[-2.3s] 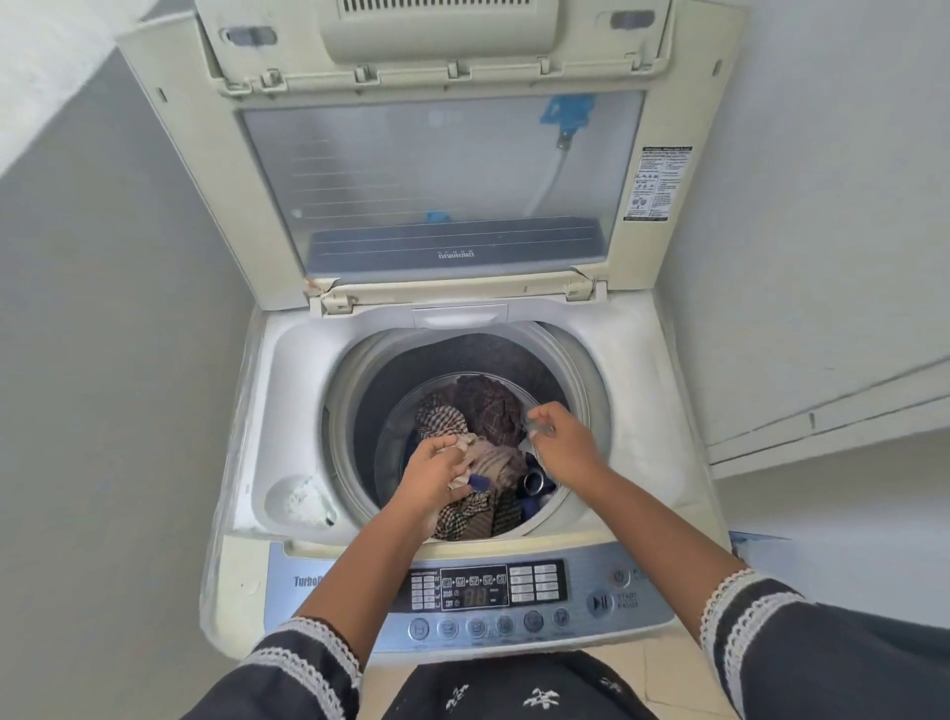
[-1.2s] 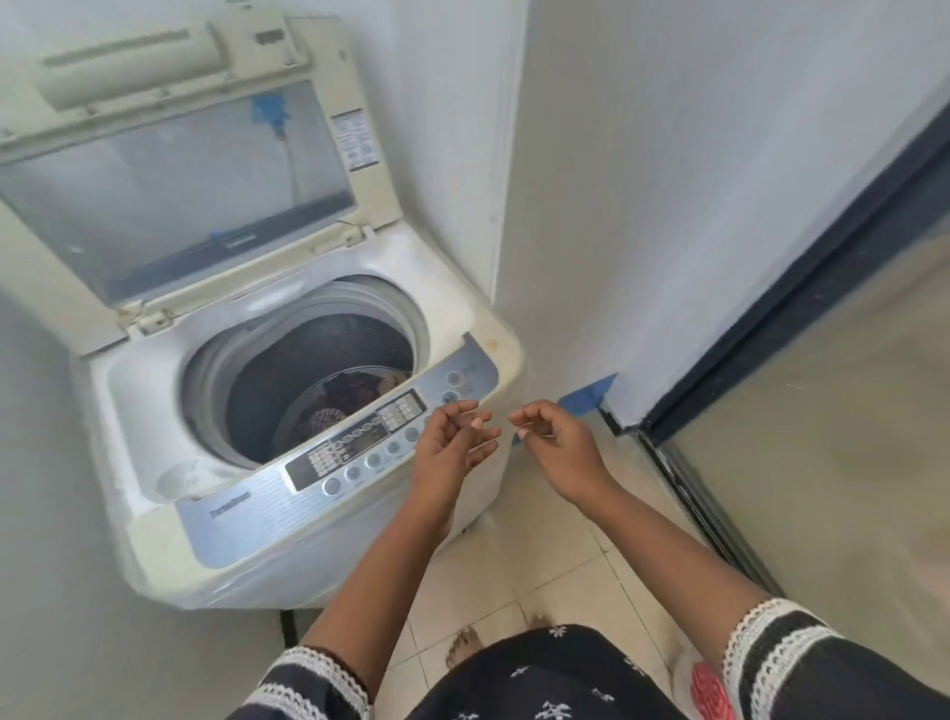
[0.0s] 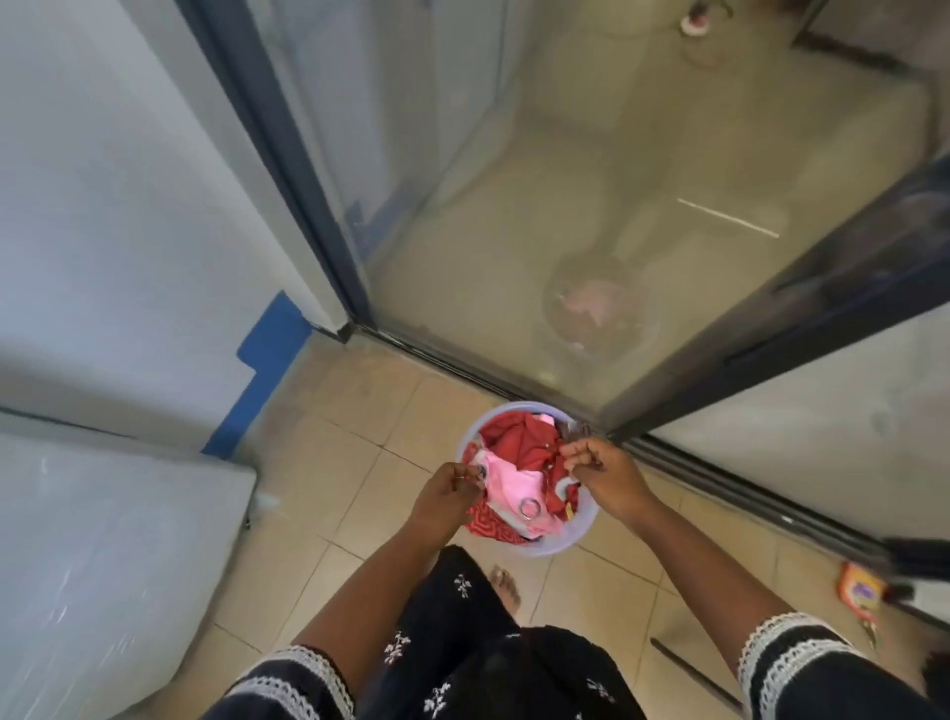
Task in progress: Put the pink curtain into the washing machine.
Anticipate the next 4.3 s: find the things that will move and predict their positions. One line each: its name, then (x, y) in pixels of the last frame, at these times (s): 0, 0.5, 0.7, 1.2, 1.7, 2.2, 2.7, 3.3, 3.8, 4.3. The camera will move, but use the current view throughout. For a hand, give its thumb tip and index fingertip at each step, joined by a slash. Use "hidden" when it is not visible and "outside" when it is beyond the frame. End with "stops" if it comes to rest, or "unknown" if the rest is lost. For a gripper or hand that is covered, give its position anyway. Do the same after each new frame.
pink curtain with eyelets: (515, 491) (515, 491) (515, 491) (516, 487) (538, 498) (536, 535) (432, 511) (448, 498) (448, 458) (497, 500)
left hand: (476, 495)/(479, 487) (501, 489)/(500, 480) (491, 501)/(489, 489) (484, 518)/(484, 492) (534, 568)/(533, 528) (507, 549)/(523, 524) (245, 457)/(291, 435) (397, 592)/(373, 469) (427, 447)/(440, 450) (409, 482)/(372, 429)
right hand: (574, 476)/(561, 463) (568, 502)/(567, 494) (532, 523)/(524, 512) (522, 540)/(530, 532) (538, 540)/(566, 538) (584, 540)/(562, 483) (475, 535)/(475, 510) (449, 438)/(446, 417) (448, 519)/(502, 407) (553, 520)/(564, 475)

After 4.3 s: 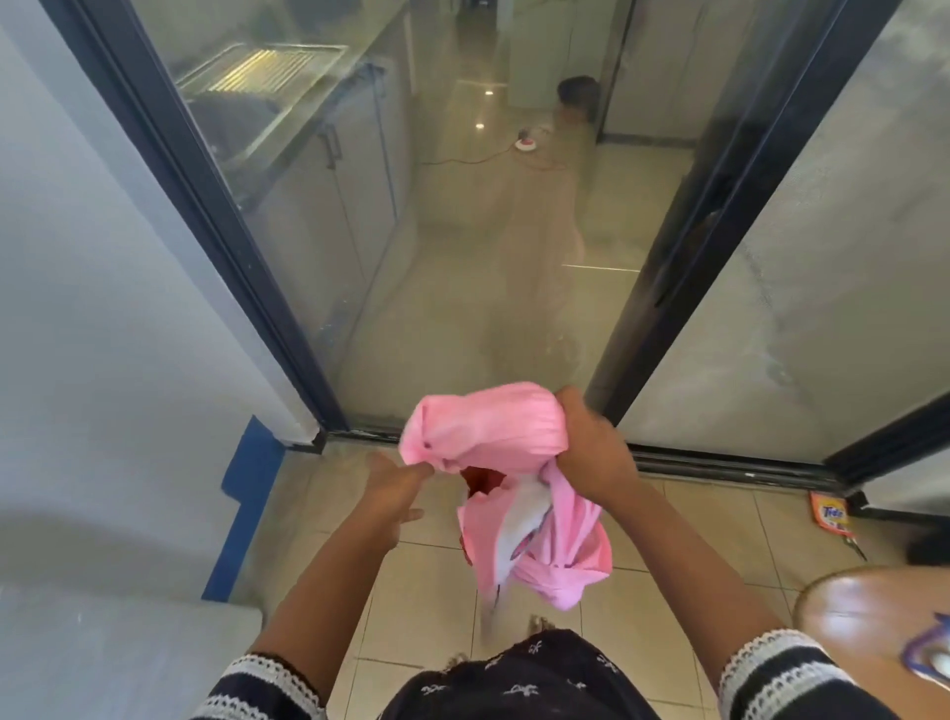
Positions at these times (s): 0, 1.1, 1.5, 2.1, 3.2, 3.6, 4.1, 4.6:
pink curtain with eyelets: (517, 468) (490, 451) (537, 482) (482, 420) (456, 451) (481, 459) (495, 444) (489, 406)
left hand: (451, 459)/(404, 445) (468, 423)/(481, 428) (540, 497)/(505, 437) (450, 406)/(476, 397) (381, 452)/(403, 456) (431, 448)/(445, 446) (506, 469)/(470, 421) (479, 410)/(457, 401)
right hand: (562, 444)/(557, 409) (519, 478)/(536, 431) (516, 419)/(503, 387) (507, 502)/(550, 378) (522, 538)/(540, 405) (532, 489)/(553, 422) (483, 454)/(490, 351) (569, 411)/(558, 417)

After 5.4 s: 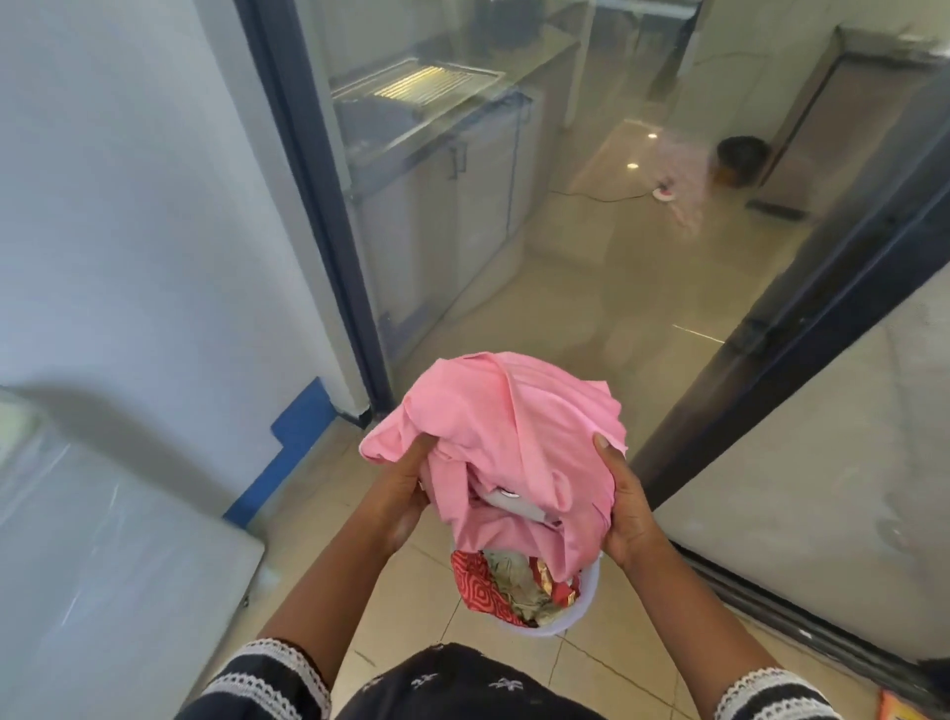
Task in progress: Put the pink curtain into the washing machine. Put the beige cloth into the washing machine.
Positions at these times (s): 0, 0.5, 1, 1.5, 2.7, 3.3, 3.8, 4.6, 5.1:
pink curtain with eyelets: (508, 453) (375, 493) (100, 525) outside outside outside outside hidden hidden
left hand: (446, 427)/(446, 423) (292, 501)/(289, 478) outside outside outside outside outside (187, 511)/(190, 505) (419, 550)/(418, 541)
right hand: (590, 440)/(556, 437) (426, 444)/(429, 438) (149, 463)/(191, 440) outside outside outside outside (300, 504)/(304, 490) (565, 560)/(563, 547)

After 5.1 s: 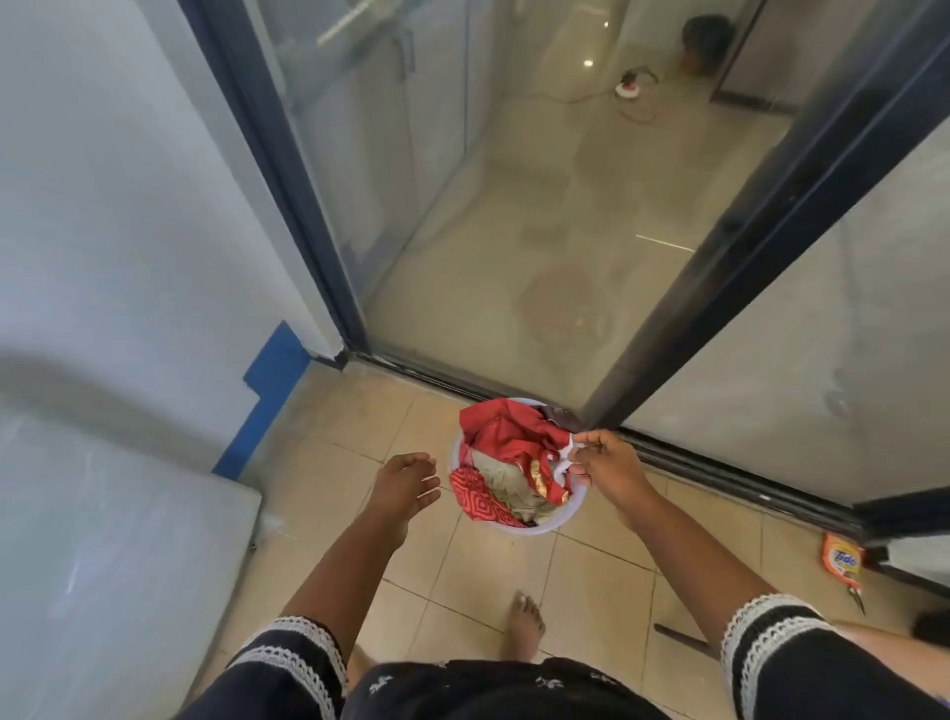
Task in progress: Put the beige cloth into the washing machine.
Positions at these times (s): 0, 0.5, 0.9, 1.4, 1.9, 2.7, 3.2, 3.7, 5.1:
beige cloth: (506, 485) (506, 485) (506, 485) (509, 486) (520, 485) (517, 442) (513, 432) (515, 413) (460, 470)
left hand: (432, 468)/(430, 460) (504, 470)/(499, 464) (516, 497)/(507, 486) (509, 508)/(511, 498) (527, 511)/(522, 462) (457, 437)/(459, 395) (448, 396)/(463, 400) (447, 372)/(467, 361) (496, 497)/(400, 452)
right hand: (575, 460)/(572, 448) (597, 463)/(597, 457) (548, 500)/(547, 499) (530, 520)/(525, 520) (531, 514)/(531, 498) (569, 418)/(591, 401) (576, 441)/(583, 387) (539, 448)/(549, 426) (517, 457)/(487, 451)

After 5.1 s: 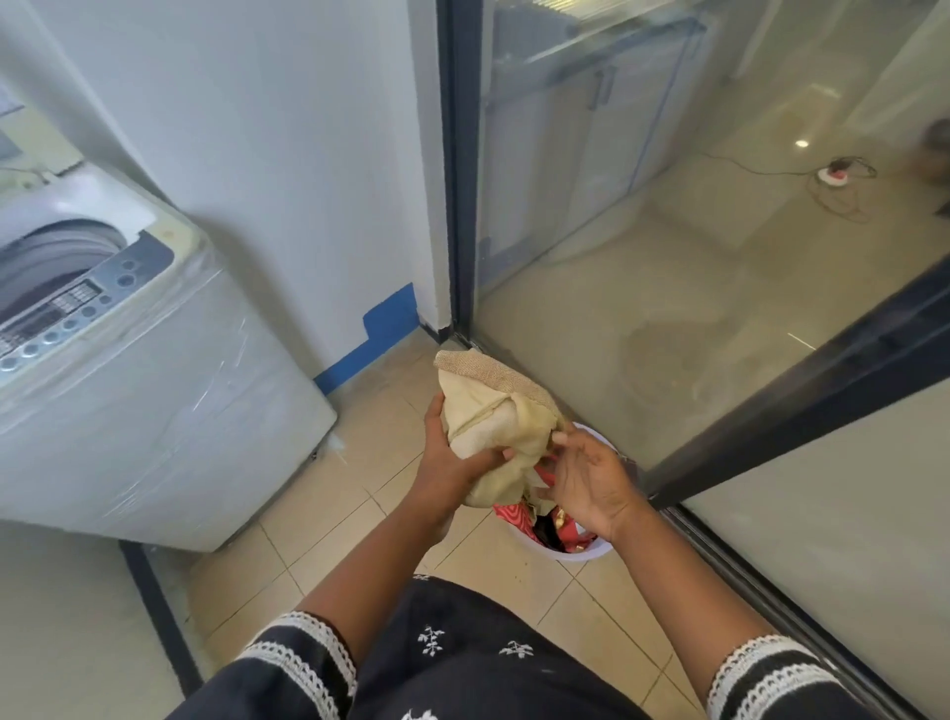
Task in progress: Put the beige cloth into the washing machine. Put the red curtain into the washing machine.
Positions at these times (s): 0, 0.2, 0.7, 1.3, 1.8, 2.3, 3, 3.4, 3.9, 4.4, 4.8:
beige cloth: (494, 423) (444, 427) (196, 386) outside outside outside hidden hidden hidden hidden hidden
left hand: (514, 451)/(452, 386) (465, 466)/(416, 413) (171, 414)/(168, 397) outside outside outside outside (110, 386)/(115, 374) (300, 408)/(309, 399) (493, 440)/(499, 435) (530, 457)/(533, 453)
right hand: (547, 431)/(524, 419) (472, 416)/(474, 422) (236, 378)/(260, 378) (4, 330)/(12, 317) outside/(14, 280) (40, 308)/(35, 310) (47, 314)/(24, 309) (189, 362)/(176, 354) (412, 445)/(405, 432) (586, 499)/(582, 490) (596, 487)/(597, 484)

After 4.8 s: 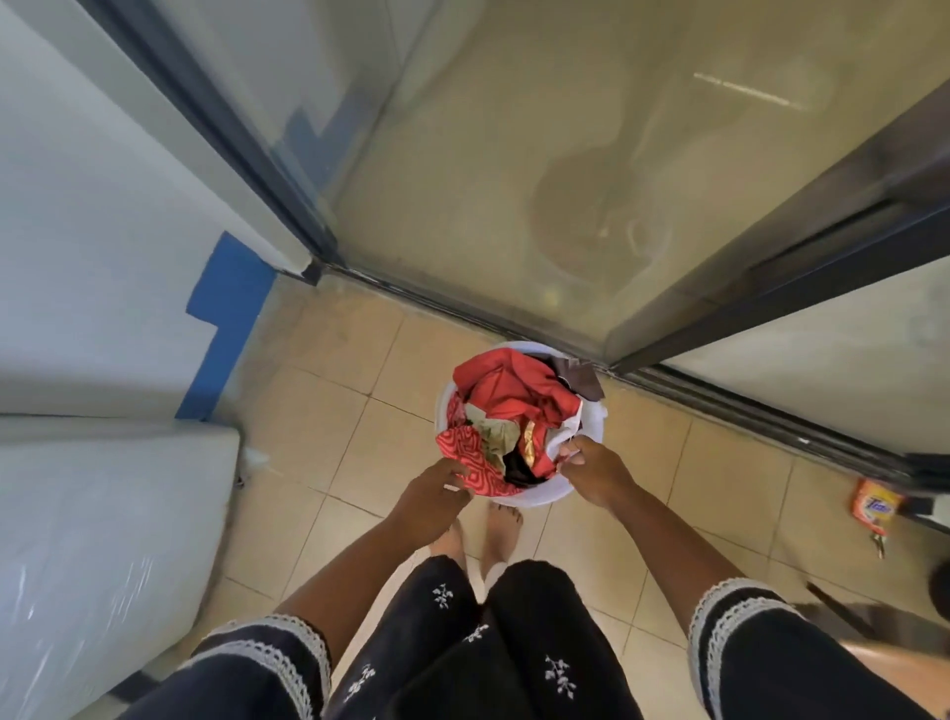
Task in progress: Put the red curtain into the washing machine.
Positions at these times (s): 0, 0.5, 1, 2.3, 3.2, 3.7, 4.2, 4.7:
red curtain with white and gold trim: (520, 395) (518, 392) (478, 458) (437, 436) (86, 578) outside outside outside
left hand: (469, 488)/(471, 473) (491, 458)/(493, 447) (481, 526)/(470, 439) (289, 484)/(260, 460) (49, 648)/outside outside outside outside
right hand: (562, 469)/(561, 455) (509, 457)/(526, 440) (468, 486)/(489, 500) (432, 490)/(439, 443) (51, 654)/(92, 610) outside outside outside

